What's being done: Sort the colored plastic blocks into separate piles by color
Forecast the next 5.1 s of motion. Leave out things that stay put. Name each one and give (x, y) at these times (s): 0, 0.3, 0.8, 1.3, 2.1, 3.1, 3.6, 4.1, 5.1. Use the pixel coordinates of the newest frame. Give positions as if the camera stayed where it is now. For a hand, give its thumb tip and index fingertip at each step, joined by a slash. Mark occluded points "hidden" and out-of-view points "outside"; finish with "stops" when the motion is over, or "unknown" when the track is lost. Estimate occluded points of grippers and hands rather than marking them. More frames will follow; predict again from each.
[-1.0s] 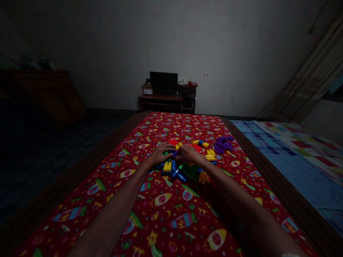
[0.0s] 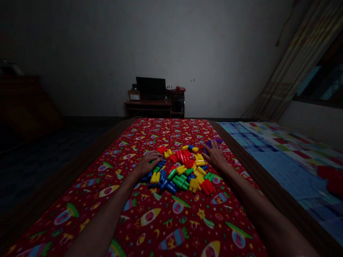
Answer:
heap of multicolored blocks: (180, 171) (180, 171) (180, 171) (180, 171) (180, 171) (170, 175) (165, 176) (163, 180) (163, 180)
yellow plastic block: hidden hidden hidden hidden hidden hidden hidden (177, 160) (190, 149)
yellow plastic block: hidden hidden hidden hidden hidden (172, 172) (170, 171) (163, 169) (163, 169)
yellow plastic block: (155, 178) (155, 178) (155, 178) (155, 178) (155, 178) (152, 180) (151, 181) (146, 182) (146, 182)
left hand: (160, 159)/(162, 162) (159, 159)/(162, 162) (160, 159)/(162, 162) (159, 159)/(162, 162) (160, 159)/(162, 162) (150, 150)/(156, 147) (152, 151)/(159, 150) stops
right hand: (203, 153)/(202, 144) (209, 148)/(210, 142) (217, 142)/(218, 138) (218, 135)/(215, 137) (205, 140)/(206, 141) (174, 145)/(169, 148) (187, 178)/(185, 165) (176, 159)/(174, 157) (190, 152)/(190, 148)

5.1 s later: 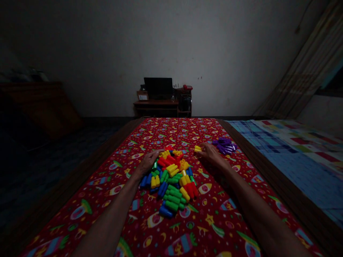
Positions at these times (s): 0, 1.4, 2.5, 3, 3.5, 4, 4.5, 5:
yellow plastic block: (198, 149) (205, 145) stops
yellow plastic block: (184, 165) (187, 165) (201, 151) stops
small yellow plastic block: (177, 153) (177, 153) (177, 153) (176, 150) (171, 153) (190, 141) (193, 143) (193, 143)
yellow plastic block: (173, 170) (173, 170) (173, 170) (173, 170) (173, 170) (173, 170) (169, 172) (199, 145)
right hand: (198, 152)/(198, 148) (189, 170)/(186, 165) (203, 148)/(201, 143) (177, 152)/(176, 152) (174, 155)/(170, 153) (194, 143)/(192, 142) (166, 163)/(163, 161) (198, 141)/(196, 140)

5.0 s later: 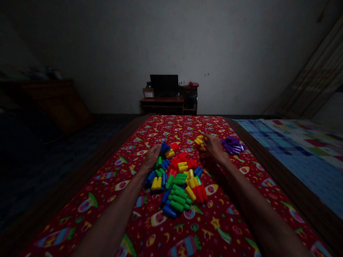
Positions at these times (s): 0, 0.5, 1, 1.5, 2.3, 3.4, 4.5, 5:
yellow plastic block: (170, 153) (170, 158) (203, 140) hidden hidden hidden hidden hidden
yellow plastic block: (189, 174) (189, 174) (189, 174) (189, 174) (189, 174) (195, 146) hidden hidden
yellow plastic block: (156, 183) (156, 183) (156, 183) (156, 183) (156, 183) (156, 183) (154, 186) (207, 140)
left hand: (162, 145)/(164, 149) (165, 145)/(164, 148) (163, 145)/(164, 146) (167, 150)/(170, 145) (168, 151)/(172, 150) (169, 151)/(173, 151) (164, 147)/(173, 151) (167, 149)/(173, 151)
right hand: (204, 139)/(201, 138) (171, 162)/(169, 159) (201, 139)/(199, 138) (185, 169)/(182, 165) unknown

